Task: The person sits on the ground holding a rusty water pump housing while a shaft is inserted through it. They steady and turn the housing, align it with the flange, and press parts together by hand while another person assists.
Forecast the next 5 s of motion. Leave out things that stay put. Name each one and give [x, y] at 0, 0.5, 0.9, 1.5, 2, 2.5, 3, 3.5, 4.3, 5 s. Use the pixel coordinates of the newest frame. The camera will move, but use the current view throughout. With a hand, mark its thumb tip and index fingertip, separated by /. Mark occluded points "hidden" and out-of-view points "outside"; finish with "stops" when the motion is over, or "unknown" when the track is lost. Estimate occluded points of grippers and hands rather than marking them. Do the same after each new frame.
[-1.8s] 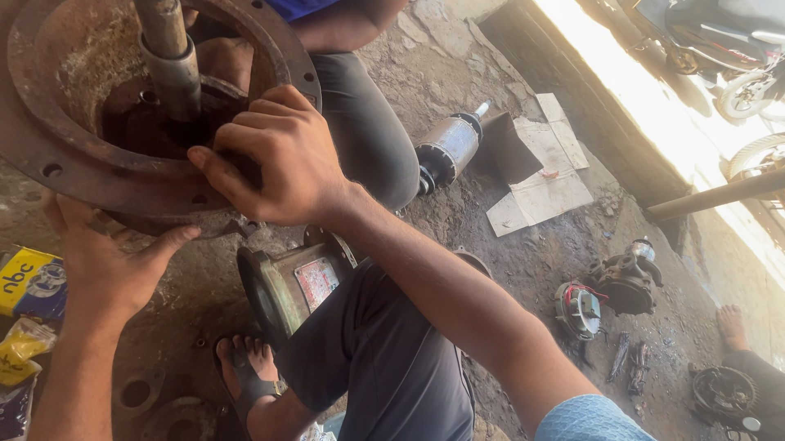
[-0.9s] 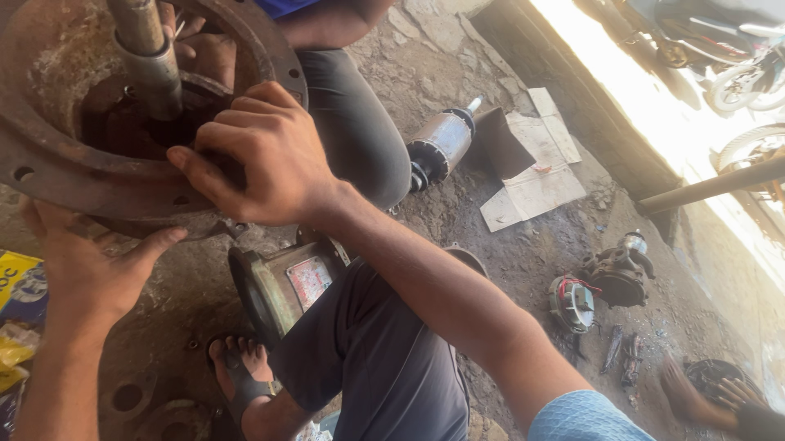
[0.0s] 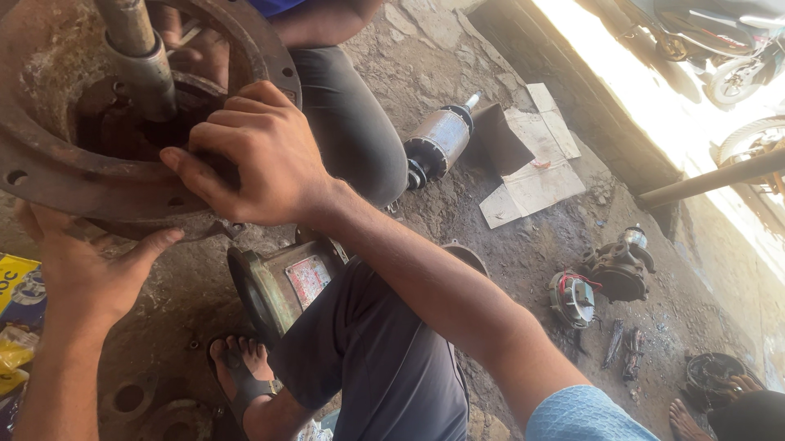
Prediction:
left hand: [173, 234]/[61, 175] [172, 234]/[62, 177] [172, 233]/[63, 177] [170, 236]/[58, 173] [170, 238]/[53, 175] [169, 239]/[59, 178] [167, 240]/[47, 183] [169, 238]/[42, 177] [171, 236]/[52, 181] [166, 236]/[45, 185]
right hand: [171, 163]/[197, 154] [170, 163]/[197, 154] [170, 163]/[199, 157] [169, 163]/[200, 158] [169, 164]/[201, 162] [168, 165]/[198, 157] [167, 165]/[200, 162] [166, 166]/[202, 164] [166, 165]/[198, 161] [152, 168]/[189, 164]

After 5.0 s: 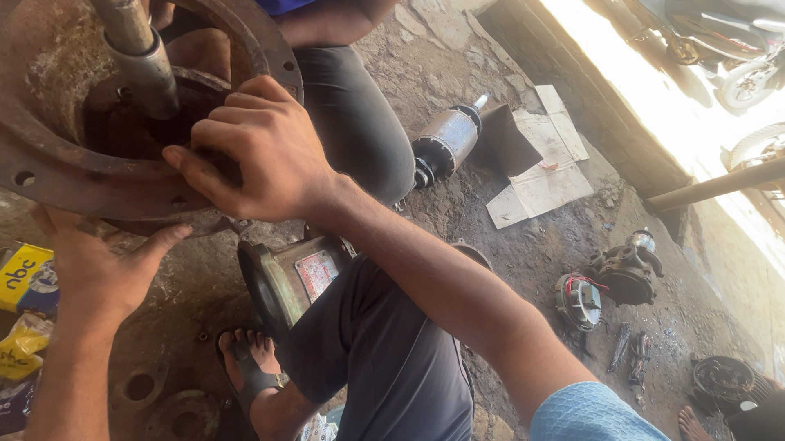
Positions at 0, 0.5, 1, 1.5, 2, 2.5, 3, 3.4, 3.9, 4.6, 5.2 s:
left hand: [181, 229]/[67, 177] [185, 226]/[80, 170] [184, 226]/[77, 172] [187, 225]/[78, 173] [188, 224]/[77, 173] [184, 228]/[80, 168] [187, 227]/[94, 170] [189, 229]/[85, 167] [187, 229]/[87, 177] [186, 232]/[89, 177] [185, 230]/[80, 174]
right hand: [173, 160]/[207, 157] [183, 152]/[210, 146] [185, 149]/[213, 147] [186, 148]/[214, 146] [190, 148]/[217, 147] [185, 154]/[211, 148] stops

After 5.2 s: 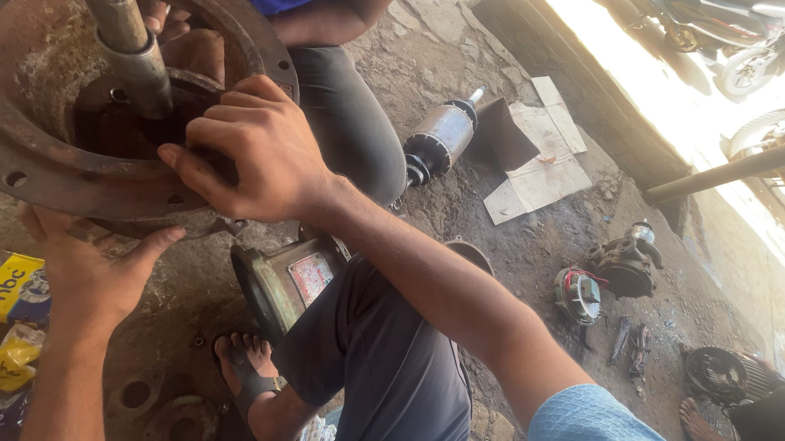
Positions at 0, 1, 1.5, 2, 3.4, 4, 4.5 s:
rusty pump housing with shaft: [128, 98] [127, 96] [125, 98] [125, 97] [132, 100] [132, 100] [149, 85]
left hand: [172, 233]/[57, 177] [175, 231]/[65, 172] [168, 232]/[59, 185] [168, 235]/[60, 181] [176, 233]/[71, 180] [173, 235]/[50, 187] [198, 228]/[61, 171]
right hand: [167, 159]/[195, 152] [167, 158]/[199, 153] [163, 160]/[193, 153] [163, 160]/[198, 157] [169, 163]/[196, 153] [173, 159]/[198, 155] [205, 140]/[225, 147]

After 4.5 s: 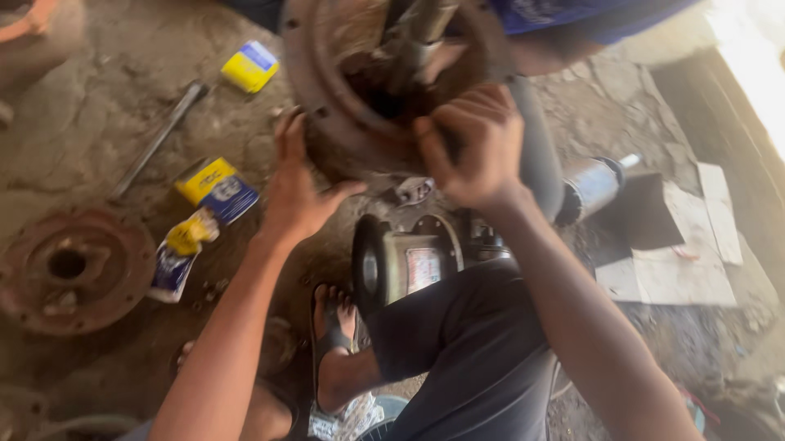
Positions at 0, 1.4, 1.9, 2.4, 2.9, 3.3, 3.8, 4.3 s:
rusty pump housing with shaft: [392, 67] [395, 109] [368, 121] [383, 102] [387, 85] [387, 69] [378, 72] [374, 69]
right hand: [426, 121]/[433, 132] [425, 122]/[436, 133] [412, 121]/[421, 129] [426, 127]/[431, 133] [424, 123]/[433, 131] [414, 121]/[425, 127] stops

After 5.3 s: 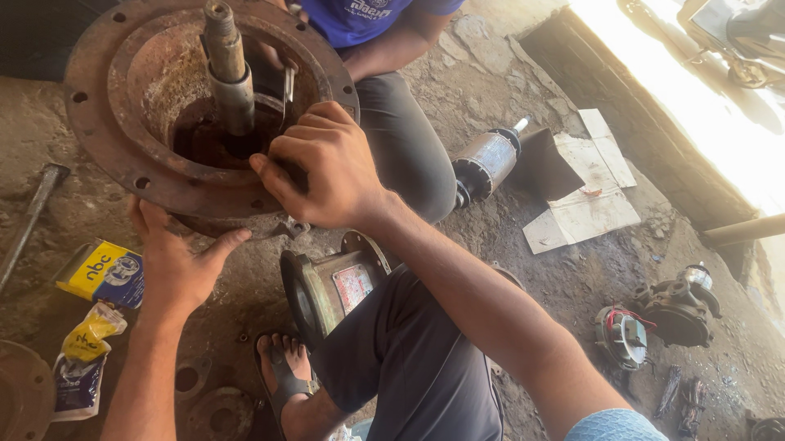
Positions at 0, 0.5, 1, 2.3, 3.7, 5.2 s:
rusty pump housing with shaft: [213, 115] [212, 114] [215, 113] [214, 120] [234, 113] [237, 113]
left hand: [248, 237]/[156, 178] [248, 237]/[154, 180] [250, 237]/[154, 180] [251, 236]/[146, 181] [255, 229]/[151, 176] [260, 228]/[155, 175]
right hand: [258, 163]/[279, 165] [258, 162]/[279, 168] [259, 161]/[280, 167] [260, 159]/[278, 163] [273, 150]/[289, 152] [266, 153]/[291, 151]

